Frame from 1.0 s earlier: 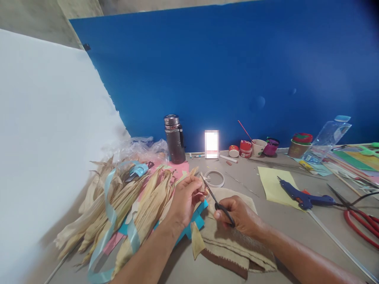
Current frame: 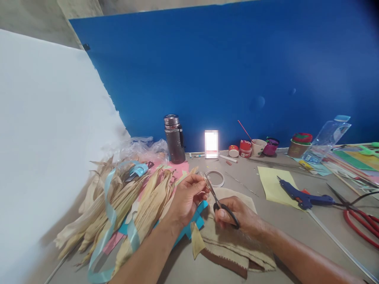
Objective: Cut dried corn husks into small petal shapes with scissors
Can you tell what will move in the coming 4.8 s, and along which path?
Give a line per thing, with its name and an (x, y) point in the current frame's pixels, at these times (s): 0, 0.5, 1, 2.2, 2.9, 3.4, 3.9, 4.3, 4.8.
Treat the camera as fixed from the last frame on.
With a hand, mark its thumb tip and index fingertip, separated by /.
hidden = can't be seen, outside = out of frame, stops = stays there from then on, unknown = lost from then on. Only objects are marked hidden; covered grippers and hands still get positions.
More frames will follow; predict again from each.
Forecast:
black-handled scissors: (217, 201) (217, 200) (216, 202) (217, 201) (225, 187) (231, 186) (226, 190) (225, 188) (223, 192)
small corn husk piece: (205, 182) (203, 183) (203, 183) (204, 182) (209, 187) (220, 199) (219, 201) (215, 196) (209, 192)
left hand: (208, 182)/(203, 184) (206, 183)/(200, 178) (206, 184)/(200, 177) (208, 183)/(202, 179) (212, 187)/(208, 188) (222, 199)/(218, 200) (219, 198)/(216, 207) (215, 193)/(211, 200) (208, 184)/(204, 191)
right hand: (217, 213)/(224, 227) (216, 210)/(224, 225) (214, 211)/(226, 226) (214, 212)/(227, 226) (216, 202)/(224, 207) (223, 200)/(227, 204) (224, 208)/(226, 209) (220, 202)/(227, 206) (218, 201)/(229, 212)

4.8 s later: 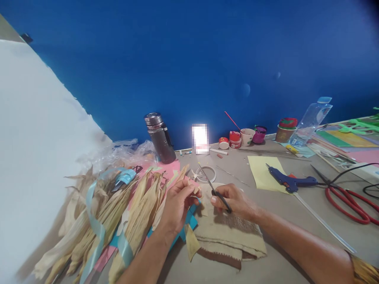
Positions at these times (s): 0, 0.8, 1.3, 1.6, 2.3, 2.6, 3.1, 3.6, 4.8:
black-handled scissors: (213, 190) (219, 172) (199, 166) (214, 155) (211, 160) (209, 161) (207, 188) (205, 196) (207, 197)
small corn husk piece: (198, 193) (191, 179) (175, 180) (187, 184) stops
small corn husk flower: (195, 175) (195, 175) (196, 176) (208, 160) (202, 167) (203, 174) (205, 178) stops
left hand: (196, 186)/(193, 193) (192, 178)/(193, 182) (177, 176)/(176, 182) (189, 179)/(189, 185) (192, 178)/(188, 183) (191, 179)/(189, 183) (190, 179)/(189, 184) (190, 180)/(189, 184) (189, 182)/(187, 188)
right hand: (208, 201)/(221, 209) (217, 183)/(219, 183) (197, 173)/(200, 173) (207, 165)/(208, 165) (206, 166)/(207, 165) (205, 168)/(206, 166) (205, 199)/(215, 208) (202, 207)/(212, 214) (205, 210)/(217, 214)

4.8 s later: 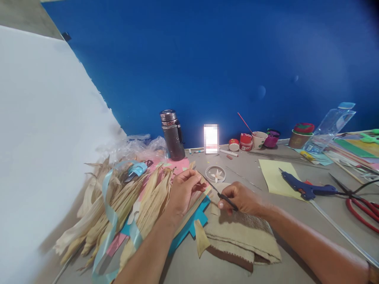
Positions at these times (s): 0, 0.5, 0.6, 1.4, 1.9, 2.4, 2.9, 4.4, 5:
black-handled scissors: (219, 194) (227, 177) (227, 176) (226, 180) (233, 174) (224, 178) (217, 195) stops
small corn husk piece: (201, 179) (216, 189) (218, 190) (219, 189) (220, 193) (211, 182) (204, 178) (202, 178) (206, 183)
left hand: (203, 177)/(201, 183) (216, 184)/(212, 188) (218, 185)/(215, 189) (221, 185)/(218, 193) (226, 191)/(224, 200) (212, 181)/(207, 185) (205, 176)/(203, 182) (203, 179)/(201, 183) (208, 184)/(205, 187)
right hand: (217, 206)/(228, 212) (219, 189)/(222, 194) (221, 189)/(225, 196) (221, 194)/(223, 198) (225, 188)/(226, 184) (220, 187)/(221, 195) (218, 204)/(224, 215) (214, 202)/(227, 214) (216, 206)/(228, 218)

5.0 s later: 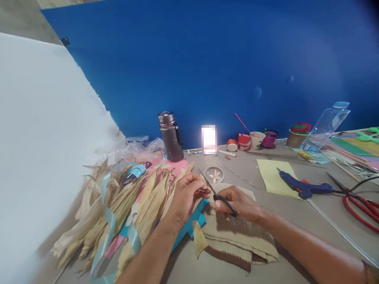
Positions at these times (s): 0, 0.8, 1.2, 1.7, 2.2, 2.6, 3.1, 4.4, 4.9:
black-handled scissors: (215, 195) (215, 196) (223, 181) (225, 183) (232, 172) (227, 175) (228, 177) (244, 161) (224, 180)
small corn husk piece: (203, 183) (203, 185) (212, 189) (218, 195) (217, 187) (218, 191) (218, 190) (212, 185) (209, 183)
left hand: (205, 184)/(202, 187) (205, 186)/(201, 189) (212, 186)/(208, 191) (220, 189)/(215, 195) (213, 187)/(208, 191) (221, 192)/(215, 196) (219, 190)/(214, 193) (214, 184)/(211, 190) (210, 181)/(206, 187)
right hand: (213, 206)/(226, 218) (211, 209)/(226, 218) (215, 193)/(218, 197) (218, 197)/(222, 199) (223, 180)/(227, 185) (219, 191)/(218, 184) (221, 193)/(221, 189) (240, 164)/(234, 172) (226, 188)/(224, 199)

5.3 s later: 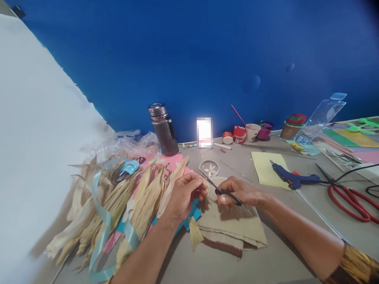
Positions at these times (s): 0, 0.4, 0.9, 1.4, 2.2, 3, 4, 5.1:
black-handled scissors: (217, 189) (217, 192) (217, 192) (219, 176) (219, 180) (219, 193) (219, 193) (227, 166)
small corn husk piece: (203, 181) (202, 182) (202, 182) (208, 182) (209, 186) (201, 183) (201, 184) (212, 185)
left hand: (205, 179)/(200, 184) (205, 181)/(200, 187) (204, 180)/(200, 187) (203, 177)/(206, 183) (209, 185)/(205, 188) (204, 184)/(202, 187) (203, 184)/(201, 187) (213, 189)/(207, 190)
right hand: (218, 199)/(226, 209) (218, 203)/(228, 210) (217, 205)/(229, 209) (215, 190)/(217, 191) (216, 195)/(220, 198) (219, 207)/(231, 209) (219, 207)/(231, 208) (218, 178)/(218, 180)

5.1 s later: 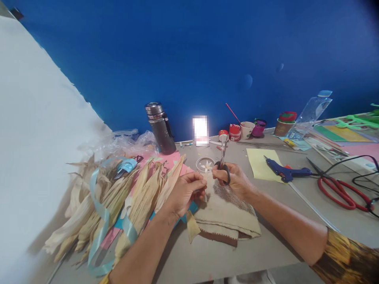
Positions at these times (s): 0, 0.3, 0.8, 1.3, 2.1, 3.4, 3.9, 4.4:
black-handled scissors: (222, 161) (211, 175) (205, 185) stops
small corn husk piece: (208, 178) (197, 171) (191, 169) (191, 169) (191, 170) stops
left hand: (209, 182)/(203, 184) (199, 174)/(195, 175) (195, 171)/(190, 176) (196, 172)/(190, 177) (195, 174)/(190, 178) (196, 177)/(191, 181) stops
right hand: (213, 172)/(214, 175) (206, 183)/(210, 194) (204, 196)/(212, 203) (202, 198)/(213, 204) stops

